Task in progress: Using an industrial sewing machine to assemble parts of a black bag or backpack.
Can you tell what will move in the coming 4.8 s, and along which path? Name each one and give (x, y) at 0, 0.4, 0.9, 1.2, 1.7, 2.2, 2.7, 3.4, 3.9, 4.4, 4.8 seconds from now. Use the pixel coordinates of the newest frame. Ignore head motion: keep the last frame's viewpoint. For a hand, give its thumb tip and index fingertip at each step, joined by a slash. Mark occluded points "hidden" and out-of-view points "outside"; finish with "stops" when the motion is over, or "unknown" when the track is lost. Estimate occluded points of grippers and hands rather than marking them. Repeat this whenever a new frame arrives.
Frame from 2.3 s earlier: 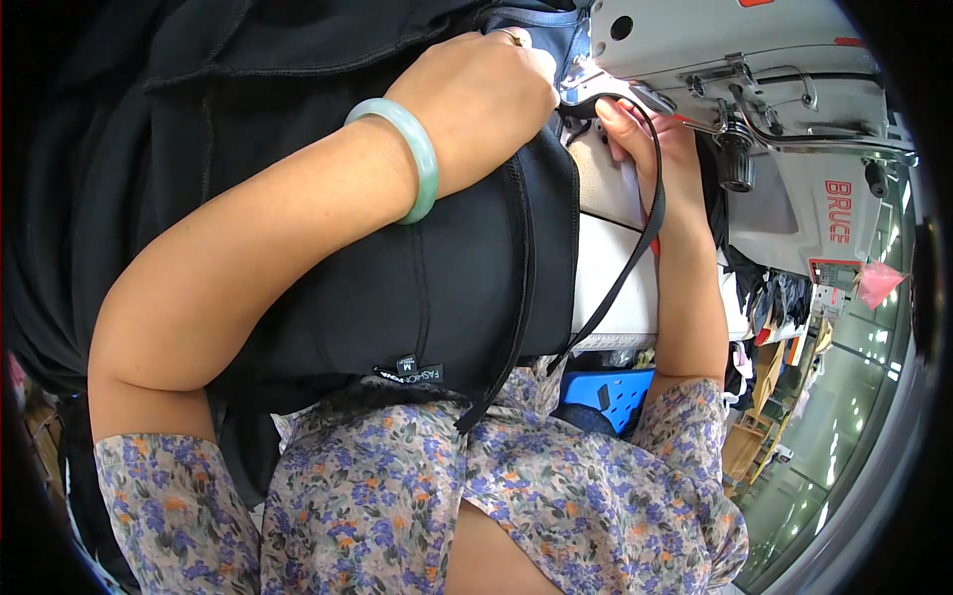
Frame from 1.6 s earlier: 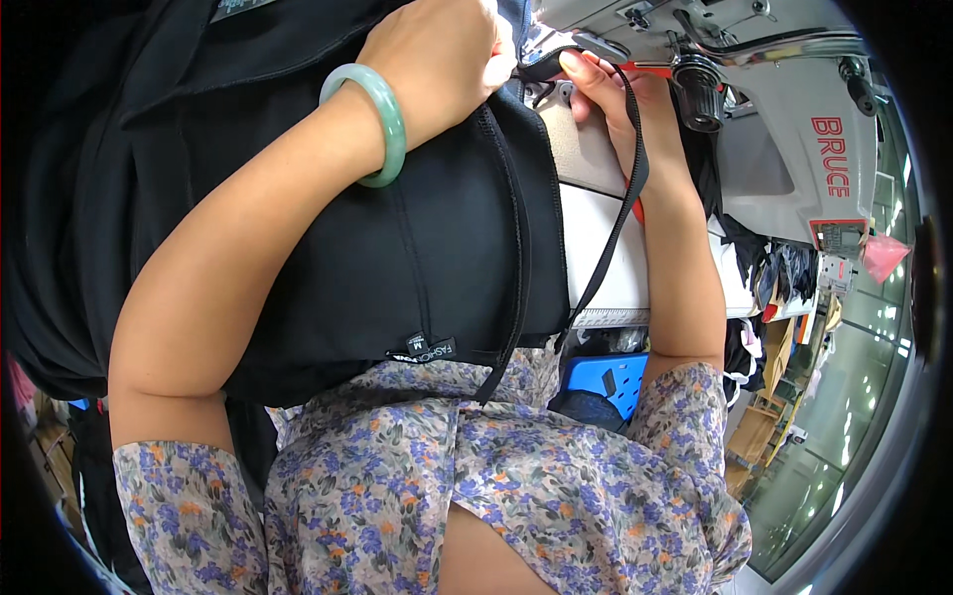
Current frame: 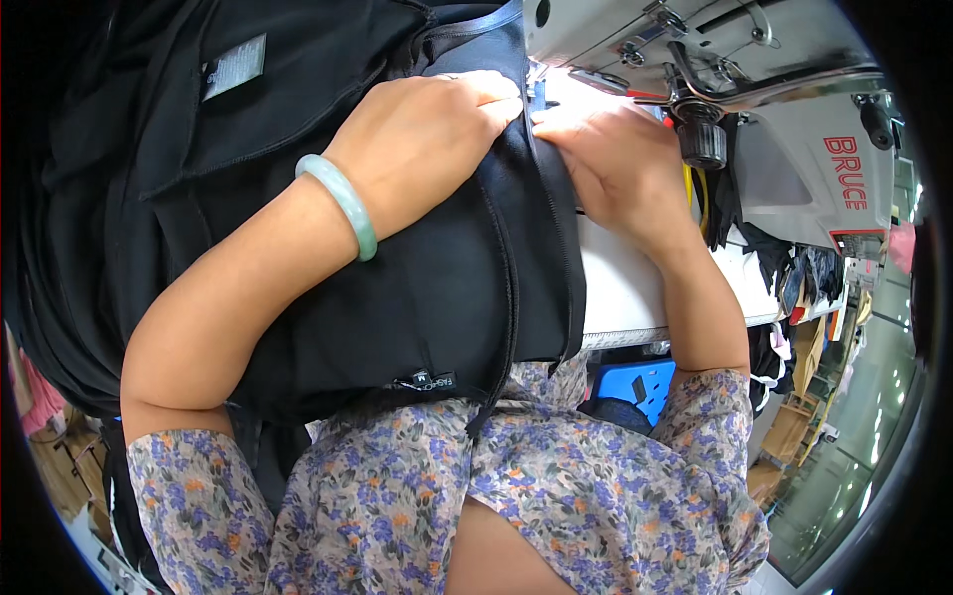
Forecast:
black fabric piece with labels: (424, 253) (424, 251) (430, 240) (426, 231) (418, 237) (417, 242) (416, 236) (413, 247) (390, 238) (386, 205) (388, 218)
black zipper tape: (563, 231) (557, 234) (553, 233) (552, 229) (557, 229) (579, 220) (556, 230) (564, 230) (551, 243) (546, 247) (566, 236)
left hand: (487, 121)/(492, 115) (490, 133)/(504, 116) (476, 123)/(498, 107) (478, 104)/(496, 93) (486, 101)/(494, 93) (493, 101)/(489, 95) (490, 112)/(491, 101) (480, 149)/(512, 136) (462, 135)/(511, 131) (450, 89)/(510, 114) (475, 113)/(519, 119)
right hand: (564, 151)/(546, 131) (557, 161)/(538, 137) (553, 161)/(537, 138) (547, 145)/(532, 122) (566, 152)/(539, 128) (581, 132)/(555, 111) (567, 151)/(542, 130) (568, 144)/(547, 130) (561, 171)/(536, 148) (556, 141)/(539, 124) (578, 144)/(554, 120)

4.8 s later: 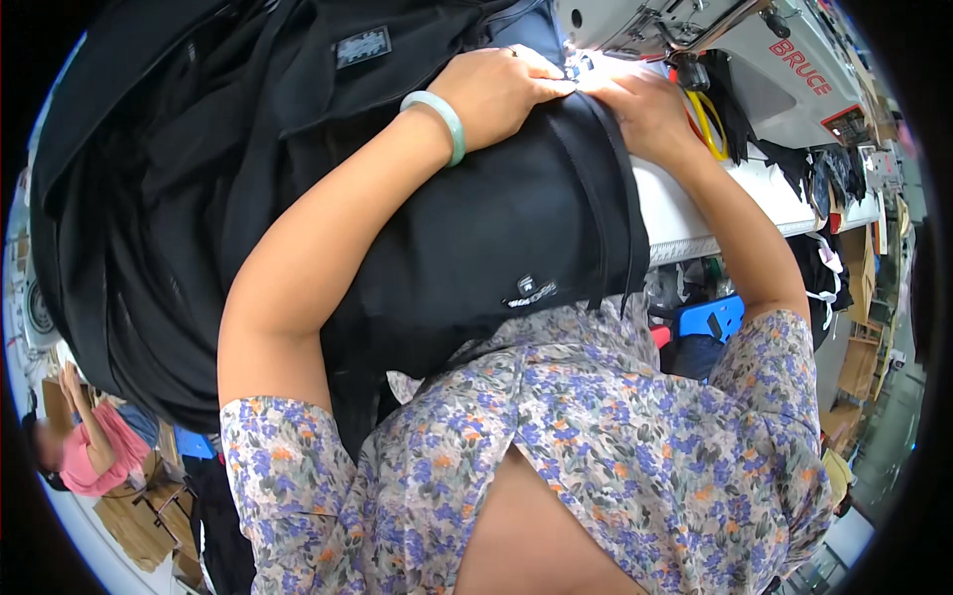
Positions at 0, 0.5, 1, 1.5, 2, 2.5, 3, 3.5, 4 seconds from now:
black fabric piece with labels: (476, 193) (460, 203) (484, 212) (452, 80) (458, 124) (533, 166) (451, 138) (453, 169) (431, 167)
black zipper tape: (621, 178) (635, 197) (618, 214) (585, 172) (589, 175) (508, 327) (580, 190) (591, 204) (644, 197)
left hand: (528, 96)/(561, 95) (390, 361)/(381, 341) (331, 307)/(291, 281) outside (270, 183)/(224, 174) (428, 39)/outside (187, 15)/(179, 19) (579, 172)/(596, 124) (548, 158)/(567, 128)
right hand: (610, 106)/(587, 90) (620, 146)/(602, 131) (628, 295)/(620, 287) (557, 304)/(560, 301) (550, 296)/(555, 293) (537, 299)/(507, 293) (556, 310)/(534, 307) (572, 320)/(542, 313) (629, 135)/(605, 116)

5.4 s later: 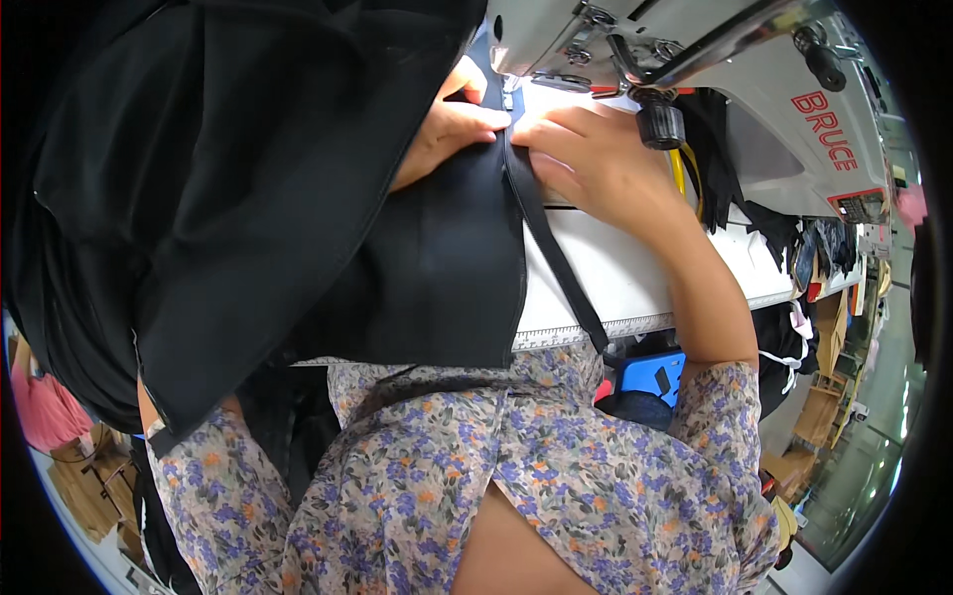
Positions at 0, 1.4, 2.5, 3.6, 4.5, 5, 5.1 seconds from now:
black fabric piece with labels: (350, 201) (342, 165) (363, 200) (366, 189) (387, 132) (370, 141) (372, 138)
black zipper tape: (548, 245) (582, 208) (526, 222) (521, 213) (507, 208) stops
left hand: (489, 138)/(482, 116) (478, 137)/(497, 116) (479, 312)/(509, 294) (488, 300)/(504, 288) (454, 241)/(490, 187) (463, 243)/(483, 208) (463, 241)/(482, 206)
right hand: (542, 166)/(526, 147) (546, 158)/(517, 137) (559, 293)/(545, 285) (548, 312)/(537, 290) (509, 346)/(513, 317) stops

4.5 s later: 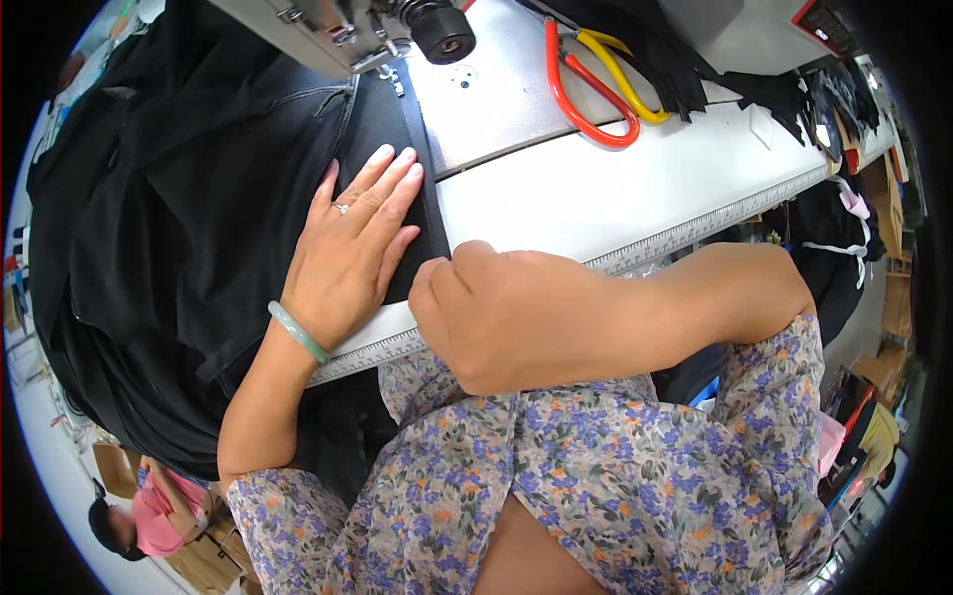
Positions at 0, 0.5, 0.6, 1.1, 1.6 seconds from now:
black fabric piece with labels: (298, 171) (296, 182) (295, 179) (303, 190) (279, 157)
black zipper tape: (427, 186) (441, 187) (436, 188) (452, 177) (431, 126)
left hand: (413, 233)/(422, 171) (419, 231)/(426, 193) (418, 230)/(423, 191) (403, 215)/(428, 180) (408, 170)/(422, 131)
right hand: (482, 317)/(469, 288) (493, 311)/(484, 286) (494, 311)/(485, 286) (528, 286)/(498, 261) (490, 183)/(464, 168)

